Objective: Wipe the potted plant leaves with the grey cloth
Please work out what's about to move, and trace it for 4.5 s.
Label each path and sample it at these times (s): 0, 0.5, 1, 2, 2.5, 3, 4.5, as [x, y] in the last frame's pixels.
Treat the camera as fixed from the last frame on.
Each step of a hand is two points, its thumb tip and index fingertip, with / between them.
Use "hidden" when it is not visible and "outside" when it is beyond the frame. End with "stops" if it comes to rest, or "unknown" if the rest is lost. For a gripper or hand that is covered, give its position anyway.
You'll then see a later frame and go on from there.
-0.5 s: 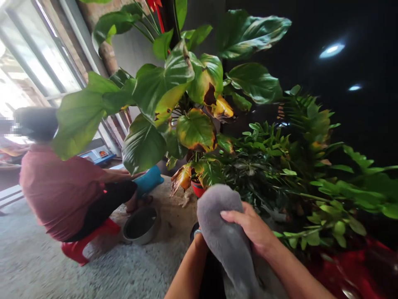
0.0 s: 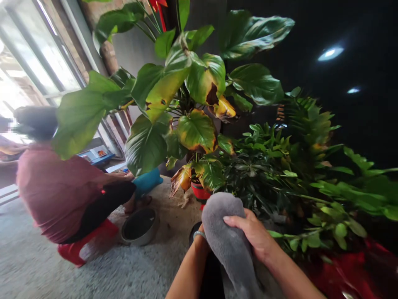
grey cloth: [230, 241] [234, 239] [244, 244] [270, 273] [268, 291] [264, 282] [265, 200]
right hand: [226, 219]/[226, 215] [234, 226]/[233, 225] [245, 245]/[244, 235] [275, 251]/[271, 248] [274, 261]/[264, 255] [282, 197]/[290, 191] [269, 218]/[271, 222]

